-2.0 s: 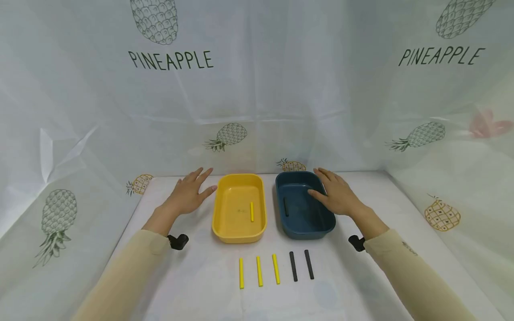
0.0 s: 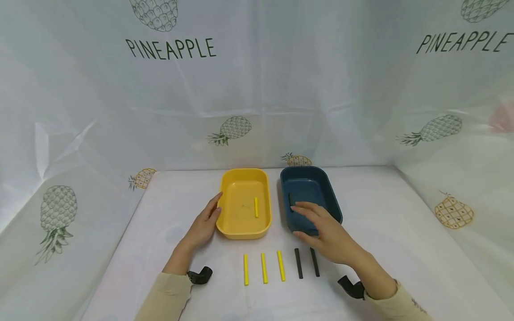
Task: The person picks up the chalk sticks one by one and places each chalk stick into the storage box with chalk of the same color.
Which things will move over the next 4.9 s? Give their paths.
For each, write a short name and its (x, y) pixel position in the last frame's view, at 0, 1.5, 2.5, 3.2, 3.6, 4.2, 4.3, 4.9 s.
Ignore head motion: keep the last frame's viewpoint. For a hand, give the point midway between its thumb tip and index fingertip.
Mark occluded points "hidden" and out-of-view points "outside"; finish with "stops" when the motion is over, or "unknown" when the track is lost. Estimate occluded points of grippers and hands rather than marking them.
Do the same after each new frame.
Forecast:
yellow chalk stick: (264, 268) (264, 268) (264, 268) (263, 269) (262, 266) (261, 259) (261, 257) (259, 249)
right hand: (294, 224) (266, 264) (256, 280) (255, 278) (254, 274) (253, 265) (253, 264) (250, 256)

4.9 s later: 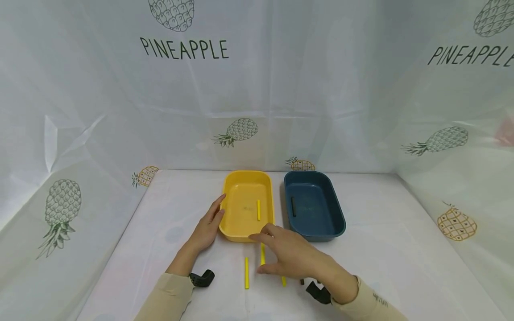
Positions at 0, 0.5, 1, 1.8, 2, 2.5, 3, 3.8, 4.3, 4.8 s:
yellow chalk stick: (263, 252) (261, 234) (258, 216) (251, 209) stops
right hand: (254, 259) (253, 240) (251, 219) (246, 212) stops

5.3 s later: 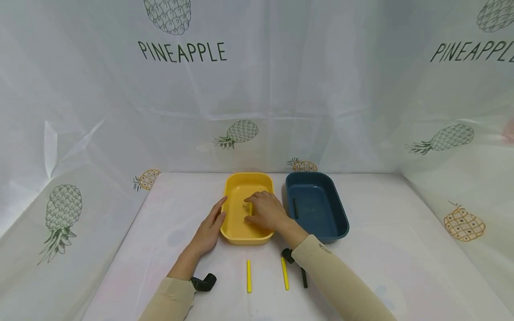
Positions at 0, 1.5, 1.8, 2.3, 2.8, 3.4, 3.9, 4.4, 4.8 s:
right hand: (245, 213) (251, 217) (251, 224) (251, 237) (251, 254) (247, 280) (247, 288) stops

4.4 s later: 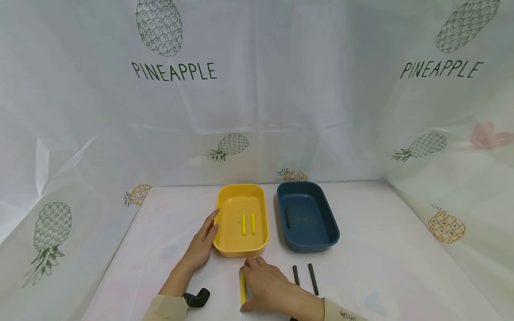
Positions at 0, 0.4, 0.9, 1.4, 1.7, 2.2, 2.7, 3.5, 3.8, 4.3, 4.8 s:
yellow chalk stick: (243, 290) (242, 289) (241, 285) (240, 279) (239, 277) (239, 268) (239, 252) (237, 228) (237, 225) stops
right hand: (242, 299) (242, 299) (241, 296) (240, 289) (239, 285) (238, 276) (238, 257) (237, 231) (235, 229) stops

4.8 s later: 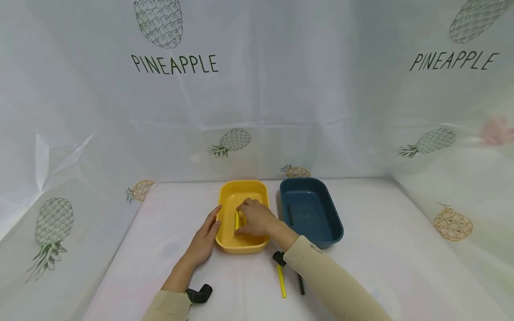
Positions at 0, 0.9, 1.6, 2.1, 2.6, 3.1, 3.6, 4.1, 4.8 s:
right hand: (235, 224) (236, 224) (236, 225) (236, 225) (235, 225) (234, 223) (232, 218) (234, 220) (248, 235)

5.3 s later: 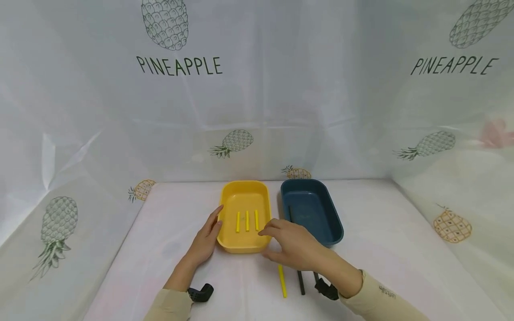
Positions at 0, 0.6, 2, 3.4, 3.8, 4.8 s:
yellow chalk stick: (283, 281) (283, 281) (283, 281) (283, 281) (282, 280) (278, 272)
right hand: (262, 249) (272, 259) (280, 282) (282, 290) (282, 289) (278, 280)

